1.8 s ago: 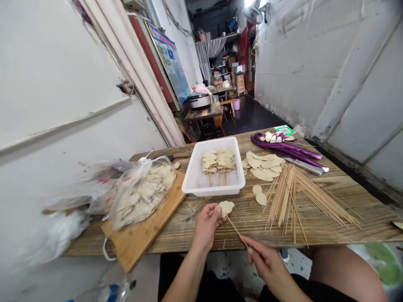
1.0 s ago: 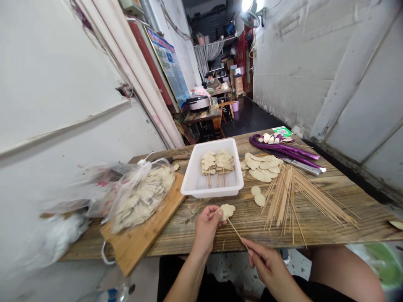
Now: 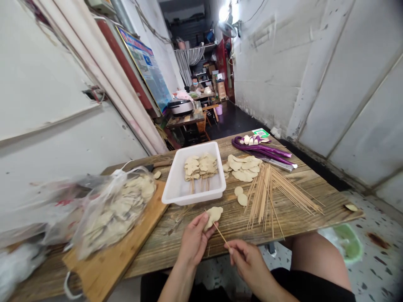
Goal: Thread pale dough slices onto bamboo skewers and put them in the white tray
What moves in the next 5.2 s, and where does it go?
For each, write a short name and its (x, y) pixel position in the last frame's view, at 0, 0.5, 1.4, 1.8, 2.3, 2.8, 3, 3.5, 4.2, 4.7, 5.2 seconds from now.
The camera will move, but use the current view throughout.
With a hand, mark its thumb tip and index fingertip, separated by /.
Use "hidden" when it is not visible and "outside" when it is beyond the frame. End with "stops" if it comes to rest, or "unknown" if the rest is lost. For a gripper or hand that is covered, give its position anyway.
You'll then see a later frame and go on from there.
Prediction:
bamboo skewer: (221, 235) (234, 227) (274, 227) (246, 240) (226, 246) (226, 245) (226, 245) (226, 242) (225, 239) (225, 238) (227, 242)
large pale dough slice: (213, 216) (242, 230) (274, 224) (251, 248) (231, 254) (232, 253) (232, 253) (233, 248) (229, 248) (228, 248) (233, 247)
small round dough slice: (242, 199) (242, 199) (242, 198) (223, 214) (204, 215) stops
left hand: (210, 215)/(211, 212) (237, 229)/(240, 225) (245, 201)/(244, 196) (225, 213)/(222, 212) (203, 216)/(202, 216) (203, 215)/(202, 214) (204, 216)/(203, 214) (205, 214)/(204, 213) stops
right hand: (228, 246)/(223, 250) (240, 240)/(243, 254) (281, 239)/(273, 234) (259, 260)/(251, 263) (238, 266)/(232, 272) (239, 265)/(233, 271) (239, 264)/(234, 274) (240, 262)/(231, 261) (238, 256)/(229, 258) (237, 256)/(229, 258) (245, 262)/(233, 258)

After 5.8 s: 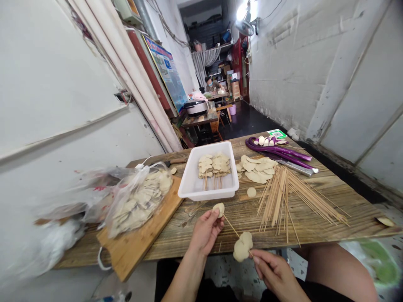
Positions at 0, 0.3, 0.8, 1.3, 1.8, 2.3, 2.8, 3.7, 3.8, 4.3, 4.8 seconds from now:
bamboo skewer: (239, 237) (240, 235) (241, 234) (243, 233) (238, 229) (246, 229) (245, 234) (247, 237) (248, 239) stops
large pale dough slice: (243, 246) (245, 242) (246, 241) (249, 240) (243, 237) (251, 231) (248, 234) (252, 230) (254, 231) (246, 236) (246, 236)
small round dough slice: (219, 210) (219, 209) (220, 211) (224, 211) (227, 213) (244, 220) (239, 224) stops
left hand: (220, 210)/(220, 211) (219, 209)/(221, 210) (221, 210)/(222, 210) (226, 212)/(227, 211) (225, 209)/(229, 207) (243, 218)/(245, 215) (230, 216)/(227, 208) (248, 225)/(253, 211) (253, 205)/(260, 195) (256, 175)/(257, 175) (258, 181)/(260, 184)
right hand: (254, 256)/(242, 256) (254, 252)/(245, 253) (256, 252)/(248, 255) (258, 250)/(249, 252) (252, 248)/(246, 255) (254, 244)/(249, 248) (249, 246)/(248, 246) (264, 263)/(256, 252) (262, 261)/(254, 253) (263, 267)/(255, 260) (264, 265)/(254, 257)

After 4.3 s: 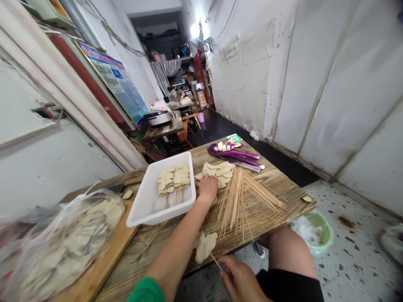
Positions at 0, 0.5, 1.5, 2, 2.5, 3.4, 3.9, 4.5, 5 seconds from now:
bamboo skewer: (208, 251) (208, 251) (211, 247) (198, 263) (198, 261) (193, 259) (193, 258) (192, 257) (197, 254)
large pale dough slice: (207, 247) (206, 247) (212, 251) (202, 266) (201, 265) (194, 261) (195, 262) (195, 264) (201, 261)
small round dough slice: (200, 237) (199, 239) (204, 242) (192, 261) (190, 259) (184, 255) (186, 255) (186, 255) (192, 255)
oval pale dough slice: hidden (213, 180) (171, 243) (170, 238) (170, 238) (168, 238) (168, 237) (164, 238) (162, 239)
left hand: (214, 182)/(216, 181) (216, 187)/(218, 189) (169, 244)/(176, 229) (166, 238)/(171, 228) (167, 239)/(171, 228) (166, 238)/(167, 229) (167, 237)/(166, 229) (162, 236)/(164, 228) (158, 237)/(162, 229)
right hand: (223, 274)/(215, 270) (223, 272)/(215, 267) (228, 280)/(225, 270) (220, 292)/(213, 280) (218, 286)/(213, 278) (208, 282)/(204, 274) (211, 285)/(206, 274) (213, 286)/(205, 273) (220, 276)/(211, 265)

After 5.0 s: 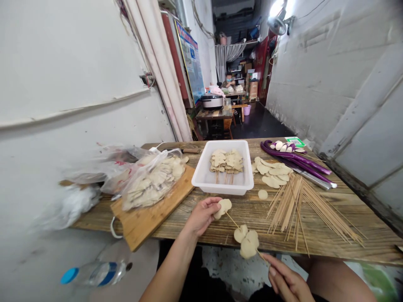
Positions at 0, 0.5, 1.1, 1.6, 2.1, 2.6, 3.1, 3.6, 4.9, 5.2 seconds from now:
bamboo skewer: (246, 237) (246, 235) (247, 236) (248, 237) (248, 236) (242, 233) (247, 233) (252, 235) (253, 242) (251, 242)
large pale dough slice: (249, 244) (250, 246) (250, 244) (252, 246) (251, 242) (243, 238) (249, 235) (250, 231) stops
small round dough slice: (241, 234) (242, 235) (242, 234) (243, 234) (243, 230) (237, 226) (240, 225) (243, 221) hidden hidden
oval pale dough slice: (223, 208) (222, 207) (226, 209) (226, 210) (232, 212) (230, 208) (236, 208) (245, 210) hidden hidden
left hand: (222, 205)/(222, 200) (221, 204)/(220, 200) (226, 207)/(224, 201) (224, 208)/(223, 205) (229, 209)/(228, 207) (227, 204)/(229, 203) (237, 208)/(237, 205) (235, 216)/(243, 206) (270, 181)/(268, 180) (267, 178)/(265, 177)
right hand: (271, 269)/(259, 254) (273, 271)/(260, 255) (270, 270)/(258, 255) (272, 275)/(261, 256) (268, 271)/(259, 253) (259, 266)/(252, 250) (264, 268)/(256, 250) (264, 256)/(258, 241) (258, 265)/(253, 252) (257, 269)/(251, 252)

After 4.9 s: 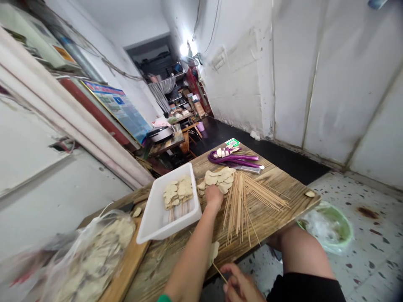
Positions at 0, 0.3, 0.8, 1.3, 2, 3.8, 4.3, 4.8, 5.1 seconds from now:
bamboo skewer: (214, 264) (214, 266) (210, 265) (213, 258) (205, 281) (200, 284) (201, 278) stops
large pale dough slice: (213, 251) (213, 251) (209, 258) (216, 261) (207, 286) (202, 290) (203, 283) (204, 280) (203, 279)
small round dough slice: hidden hidden hidden (207, 252) (197, 278) (192, 280) (193, 274) stops
oval pale dough slice: hidden hidden hidden (202, 242) (191, 269) (187, 272) (187, 267) stops
oblong pale dough slice: (213, 185) (213, 185) (217, 214) (177, 252) (178, 251) (178, 250) (179, 249) (179, 250) (174, 251)
left hand: (218, 190)/(218, 189) (216, 188)/(215, 187) (211, 214)/(210, 209) (174, 253)/(171, 256) (173, 255)/(171, 255) (174, 257)/(174, 254) (174, 256)/(174, 253) (175, 251)/(174, 244) (172, 250)/(173, 245)
right hand: (222, 288)/(218, 274) (224, 292)/(217, 276) (218, 288)/(216, 280) (232, 298)/(227, 279) outside outside outside/(214, 299) outside/(216, 297) outside/(216, 294)

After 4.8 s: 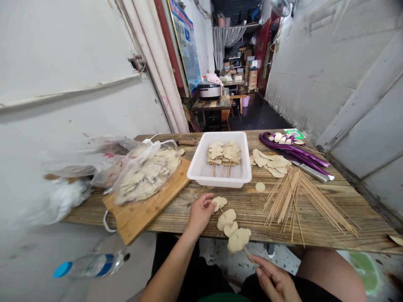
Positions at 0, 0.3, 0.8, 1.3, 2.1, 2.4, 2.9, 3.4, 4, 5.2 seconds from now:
bamboo skewer: (237, 236) (237, 235) (236, 234) (236, 233) (235, 233) (235, 233) (234, 231) (232, 230) (238, 228) (233, 227)
large pale dough slice: (239, 240) (239, 239) (239, 240) (238, 238) (238, 238) (237, 237) (234, 231) (233, 230) (238, 229) (232, 227)
small round dough slice: (230, 228) (231, 228) (231, 229) (230, 227) (229, 227) (229, 228) (227, 221) (226, 220) (229, 220) (225, 218)
oval pale dough slice: (226, 219) (226, 219) (226, 219) (226, 217) (225, 218) (225, 218) (224, 211) stops
left hand: (217, 203)/(214, 196) (218, 201)/(215, 196) (219, 201)/(216, 197) (220, 201)/(218, 198) (217, 202)/(215, 200) (217, 202)/(214, 201) (216, 201)/(215, 200) (210, 210)/(217, 205) (214, 216)/(221, 210) (211, 208)/(210, 191)
right hand: (256, 269)/(246, 259) (257, 269)/(247, 257) (257, 269)/(246, 257) (254, 268)/(245, 257) (253, 267)/(245, 255) (252, 266)/(244, 256) (248, 258)/(240, 248) (247, 255)/(237, 249) (255, 248)/(247, 248) (242, 250)/(235, 247)

